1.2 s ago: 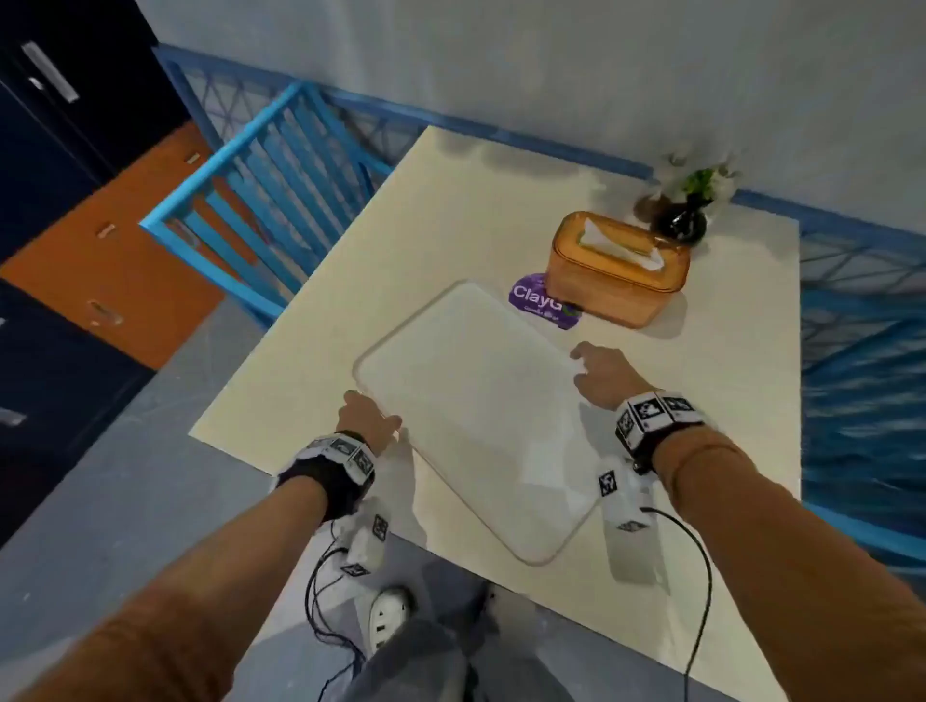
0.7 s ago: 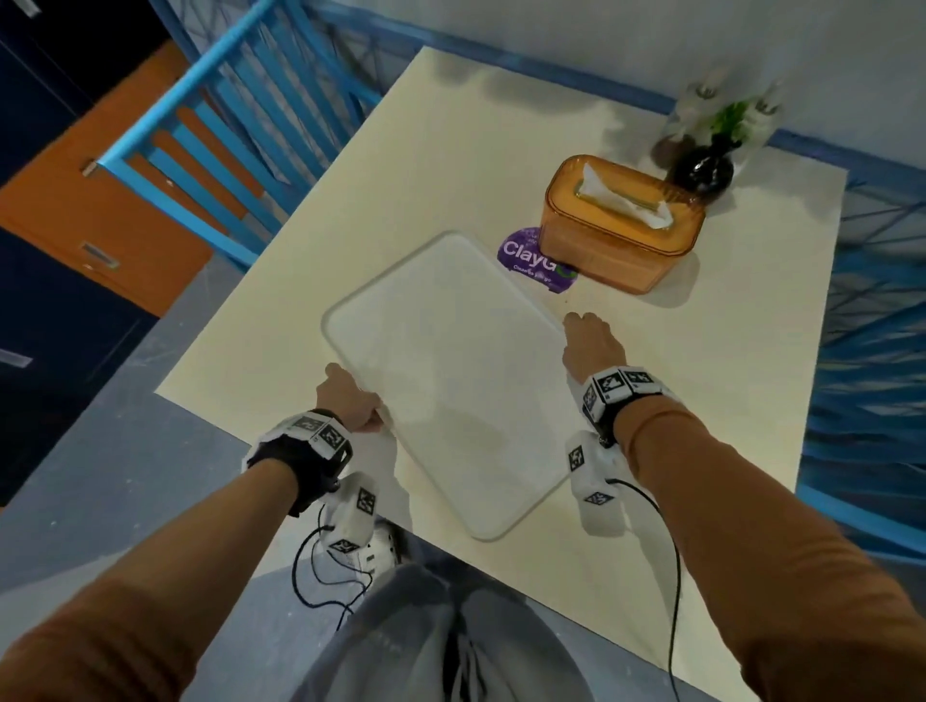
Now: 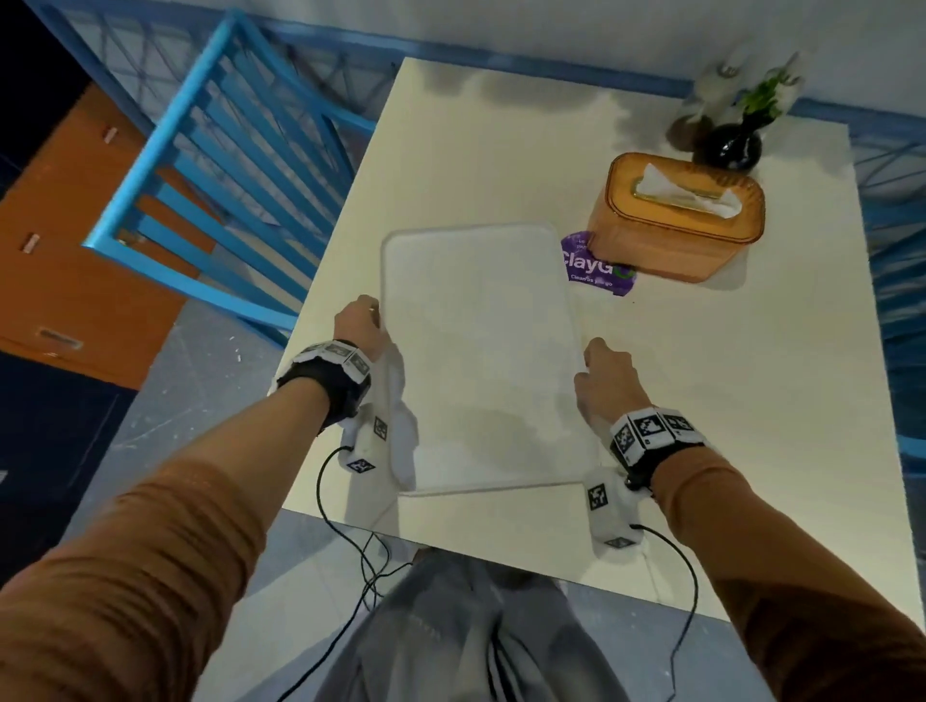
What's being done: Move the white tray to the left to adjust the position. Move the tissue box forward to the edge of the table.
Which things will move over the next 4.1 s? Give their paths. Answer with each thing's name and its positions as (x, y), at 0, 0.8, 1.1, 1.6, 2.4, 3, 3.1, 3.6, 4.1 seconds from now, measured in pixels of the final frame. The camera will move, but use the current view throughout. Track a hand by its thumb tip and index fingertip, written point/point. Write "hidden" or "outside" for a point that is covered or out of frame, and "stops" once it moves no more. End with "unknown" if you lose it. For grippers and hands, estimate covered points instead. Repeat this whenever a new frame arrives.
white tray: (483, 352) (436, 314) (429, 278) (429, 264) stops
orange tissue box: (676, 216) (676, 216) (676, 216) (676, 216) (676, 216) (674, 214) (668, 205) (592, 112) (472, 83)
left hand: (383, 332)/(376, 315) (330, 344)/(337, 332) (323, 292)/(332, 287) (327, 271)/(335, 265) (495, 236)/(500, 213) (636, 200)/(607, 213) (628, 192)/(604, 207) (545, 98)/(532, 113) (428, 67)/(425, 82)
right hand: (589, 376)/(589, 365) (525, 390)/(527, 380) (508, 348)/(511, 337) (510, 319)/(517, 314) (659, 300)/(653, 297) (749, 228)/(731, 237) (740, 221)/(724, 232) (647, 115)/(638, 127) (522, 74)/(517, 89)

